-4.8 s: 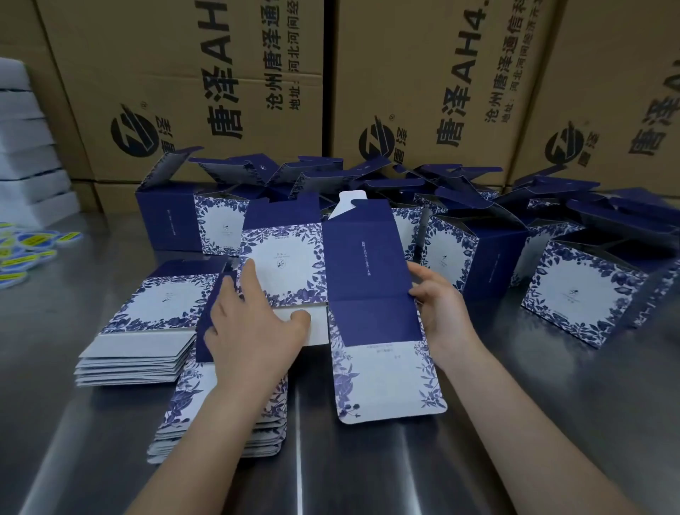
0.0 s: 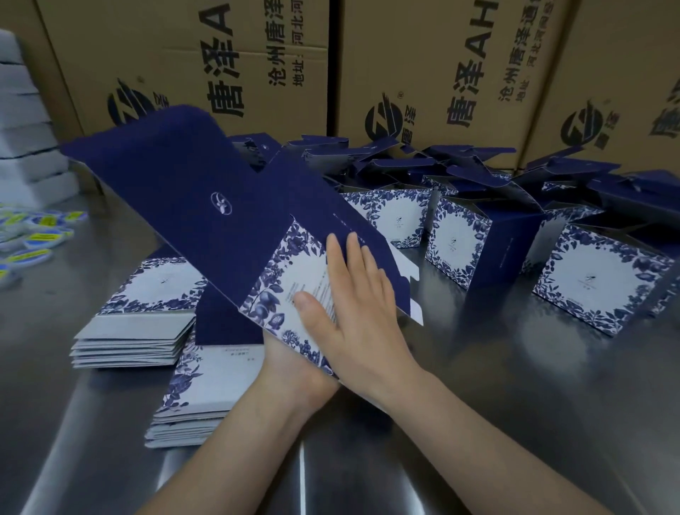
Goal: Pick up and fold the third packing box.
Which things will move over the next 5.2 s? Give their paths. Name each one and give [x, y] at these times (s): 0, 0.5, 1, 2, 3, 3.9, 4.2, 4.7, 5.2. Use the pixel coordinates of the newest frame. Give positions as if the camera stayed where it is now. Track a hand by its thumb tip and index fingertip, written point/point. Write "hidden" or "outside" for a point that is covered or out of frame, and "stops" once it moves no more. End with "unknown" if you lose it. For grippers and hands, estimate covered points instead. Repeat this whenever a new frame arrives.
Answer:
navy and white floral packing box: [271, 239] [282, 238] [336, 220] [346, 233] [349, 240] [346, 235] [363, 239] [374, 241] [374, 240]
right hand: [301, 294]/[332, 229] [331, 273]/[348, 222] [374, 254]/[369, 217] [426, 252]/[409, 213] [429, 257]/[401, 246] [387, 284]/[390, 240] [411, 252]/[421, 226] [417, 247]/[445, 214] [408, 257]/[472, 197]

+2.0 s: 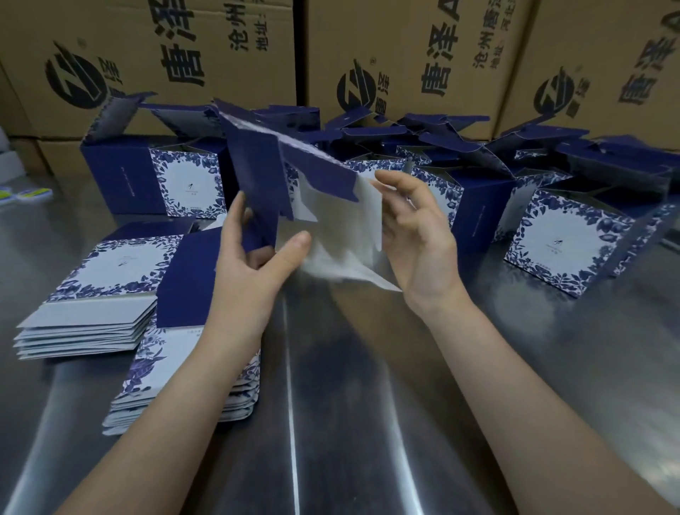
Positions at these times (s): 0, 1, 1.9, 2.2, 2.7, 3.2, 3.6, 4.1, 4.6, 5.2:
navy and white floral packing box: [310, 202] [313, 208] [309, 203] [328, 207] [339, 208] [341, 207] [338, 207] [339, 212] [352, 216] [353, 222]
left hand: [306, 239]/[249, 186] [236, 212]/[251, 249] [236, 211]/[260, 235] [253, 218]/[279, 232] [270, 219]/[286, 232] [280, 230]/[276, 211] [284, 229]/[280, 222] [294, 238]/[259, 186] [311, 251]/[282, 177] [310, 256]/[309, 184]
right hand: [394, 219]/[375, 178] [397, 223]/[368, 213] [354, 252]/[356, 207] [377, 218]/[388, 192] [385, 213]/[412, 178] [377, 225]/[438, 158] [376, 217]/[434, 156] [367, 224]/[412, 159] [418, 199]/[427, 193] [432, 217]/[413, 173]

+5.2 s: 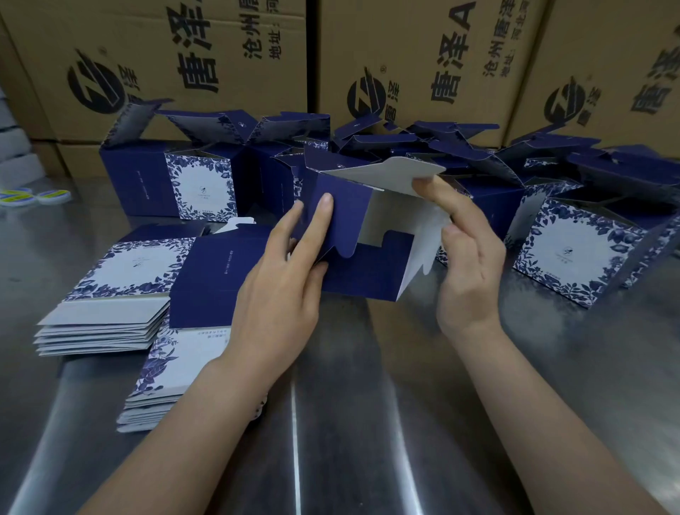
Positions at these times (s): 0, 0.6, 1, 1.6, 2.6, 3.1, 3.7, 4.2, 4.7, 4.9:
navy and white floral packing box: [363, 228] [352, 244] [358, 247] [356, 260] [361, 270] [360, 275] [355, 276] [347, 281] [346, 283] [342, 286]
left hand: [320, 262]/[321, 191] [307, 250]/[303, 207] [317, 241]/[287, 185] [310, 229]/[285, 177] [305, 227]/[298, 179] [306, 240]/[320, 200] [318, 249]/[328, 219] [318, 242]/[320, 231] [327, 245]/[323, 236] [333, 250]/[328, 244]
right hand: [442, 226]/[423, 182] [381, 241]/[408, 195] [394, 224]/[406, 183] [403, 213]/[395, 192] [406, 212]/[393, 185] [402, 220]/[386, 201] [395, 231]/[388, 192] [371, 238]/[374, 227] [366, 243]/[364, 233] [358, 248]/[363, 246]

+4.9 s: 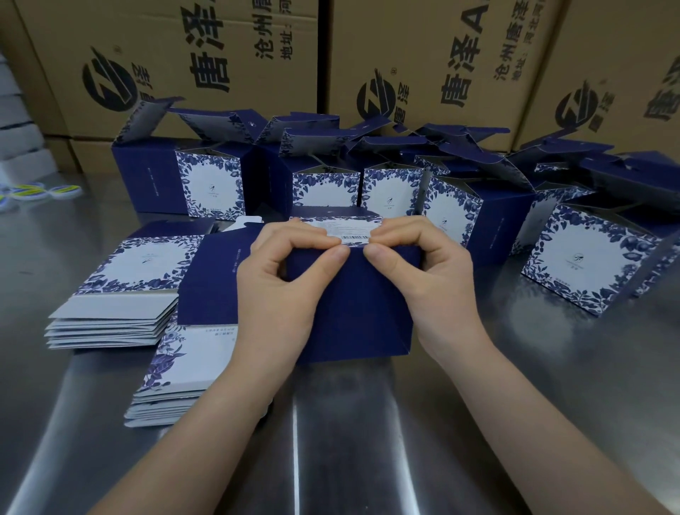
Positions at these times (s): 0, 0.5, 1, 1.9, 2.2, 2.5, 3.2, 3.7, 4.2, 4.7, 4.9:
navy and white floral packing box: [352, 287] [344, 284] [348, 279] [347, 280] [346, 280] [345, 275] [361, 261] [375, 213] [344, 233] [347, 263] [345, 265]
left hand: [343, 251]/[339, 245] [327, 236]/[320, 219] [328, 245]/[325, 224] [325, 245]/[324, 219] [327, 245]/[325, 223] [328, 244]/[321, 222] [310, 241]/[324, 202] [267, 229]/[242, 219] [279, 232]/[296, 215] [292, 225]/[292, 191] [275, 217]/[303, 193]
right hand: [368, 250]/[373, 247] [343, 297]/[351, 214] [347, 279]/[361, 226] [345, 284]/[357, 226] [344, 285]/[355, 222] [338, 269]/[363, 214] [339, 273]/[388, 202] [464, 201]/[424, 198] [409, 236]/[392, 231] [406, 227]/[387, 197] [402, 230]/[382, 200]

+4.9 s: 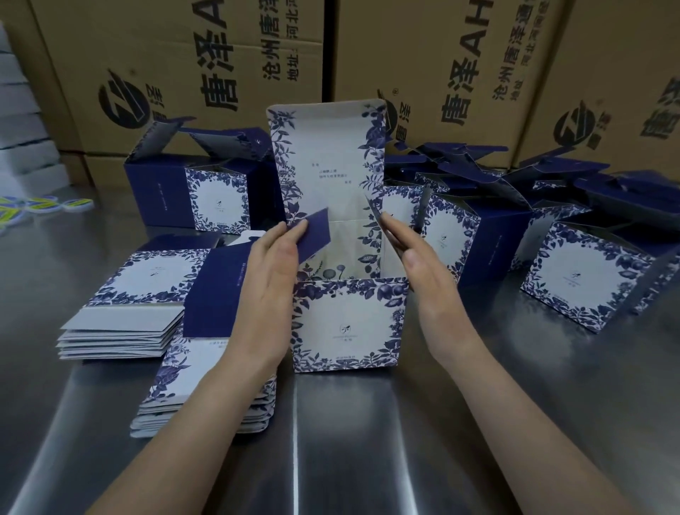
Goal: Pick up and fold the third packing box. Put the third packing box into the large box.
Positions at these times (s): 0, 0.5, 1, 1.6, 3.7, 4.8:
navy and white floral packing box: [345, 281] [345, 288] [342, 286] [346, 259] [361, 239] [358, 247]
left hand: [280, 237]/[306, 212] [291, 270]/[323, 259] [329, 260]/[313, 218] [306, 256]/[286, 206] [324, 294]/[303, 250] [315, 304]/[302, 253]
right hand: [400, 248]/[382, 219] [406, 253]/[369, 262] [383, 262]/[380, 218] [397, 256]/[409, 202] [323, 272]/[324, 281] [326, 263]/[325, 278]

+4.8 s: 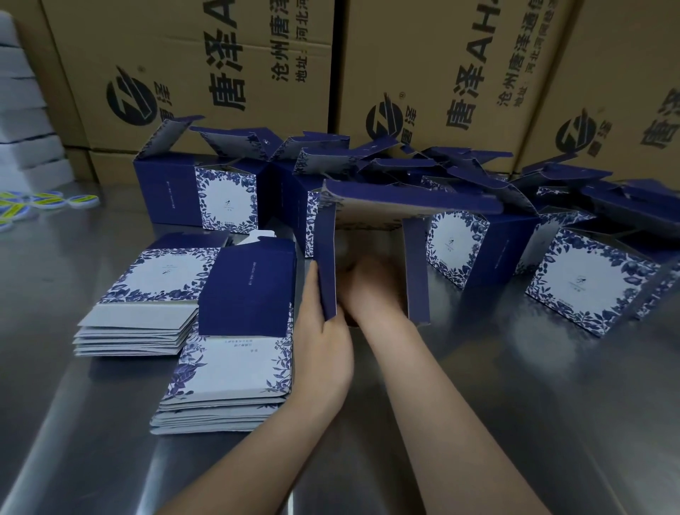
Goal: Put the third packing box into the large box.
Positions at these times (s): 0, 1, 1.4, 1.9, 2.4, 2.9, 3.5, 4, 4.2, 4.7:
navy and white floral packing box: [372, 250] [368, 229] [366, 252] [391, 283] [388, 300] [379, 304] [378, 305] [378, 315] [377, 316] [375, 308]
left hand: [330, 304]/[316, 254] [333, 288]/[299, 226] [329, 296]/[309, 214] [339, 251]/[354, 213] [337, 284]/[356, 258] [332, 277]/[333, 272] [329, 271]/[318, 209] [318, 248]/[330, 233] [321, 266]/[330, 241] [320, 248]/[343, 250]
right hand: [339, 265]/[337, 279] [333, 256]/[330, 272] [437, 212]/[444, 181] [419, 232]/[431, 215] [409, 254]/[424, 227] [397, 254]/[399, 240] [403, 248]/[404, 226] [411, 243]/[398, 237] [412, 253]/[400, 239] [417, 245]/[405, 244]

